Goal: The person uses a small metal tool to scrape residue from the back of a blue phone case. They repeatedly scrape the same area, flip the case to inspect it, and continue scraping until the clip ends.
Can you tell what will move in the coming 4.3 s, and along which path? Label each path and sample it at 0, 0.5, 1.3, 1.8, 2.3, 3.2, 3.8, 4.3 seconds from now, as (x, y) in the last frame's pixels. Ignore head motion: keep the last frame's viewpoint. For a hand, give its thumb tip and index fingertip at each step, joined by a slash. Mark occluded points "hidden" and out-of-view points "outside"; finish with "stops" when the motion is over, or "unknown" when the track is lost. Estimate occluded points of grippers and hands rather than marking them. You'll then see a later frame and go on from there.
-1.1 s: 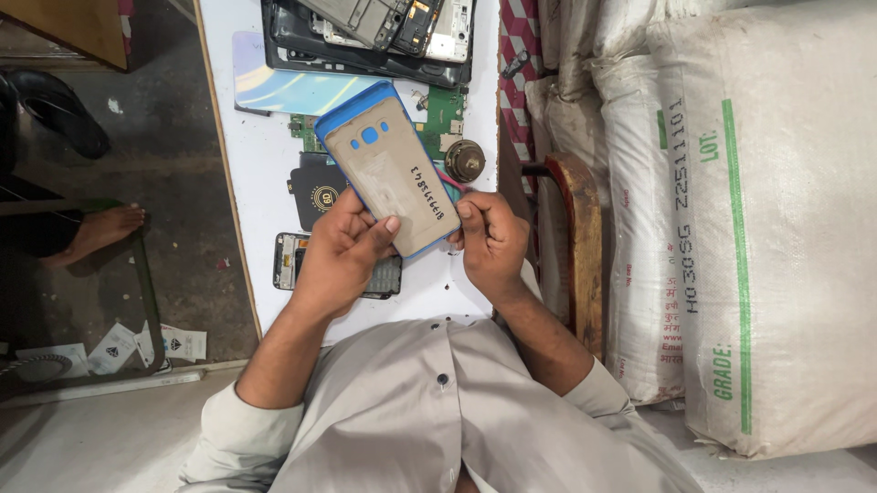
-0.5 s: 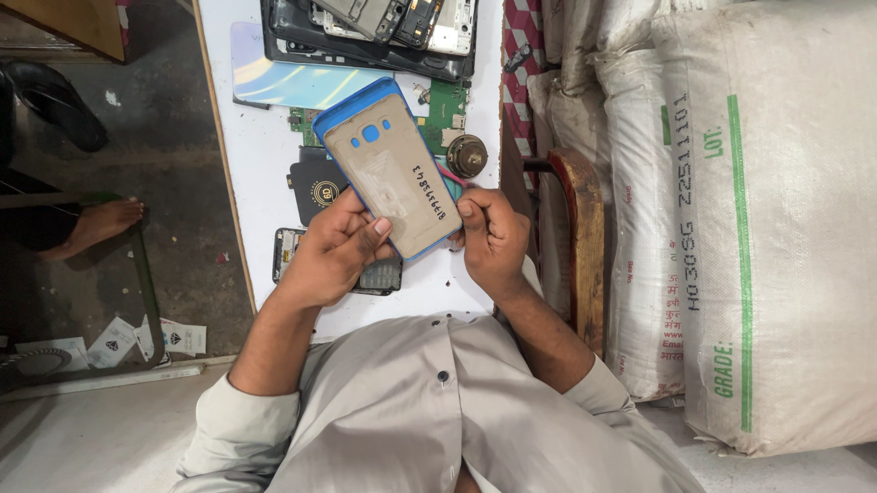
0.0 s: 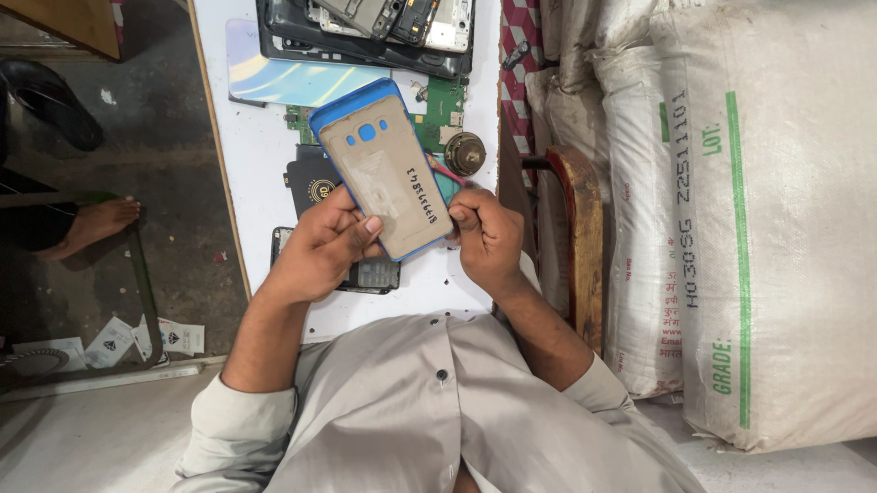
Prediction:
blue phone case with beige back panel: (382, 170) (370, 169) (330, 129) (348, 148) (346, 188) (343, 161) (358, 156) (356, 159)
small metal scraping tool: (448, 230) (439, 223) (421, 211) (414, 214) (415, 212) (422, 222) (433, 226) (431, 225)
left hand: (376, 222)/(389, 193) (365, 219)/(375, 197) (341, 189)/(346, 167) (368, 199)/(363, 184) (379, 216)/(385, 193) (369, 210)/(358, 182) (385, 214)/(381, 182) (390, 218)/(398, 190)
right hand: (454, 207)/(451, 208) (448, 207)/(446, 212) (443, 212)/(441, 211) (425, 214)/(427, 218) (426, 214)/(428, 217) (423, 221)/(424, 217) (439, 217)/(437, 230) (438, 215)/(437, 226)

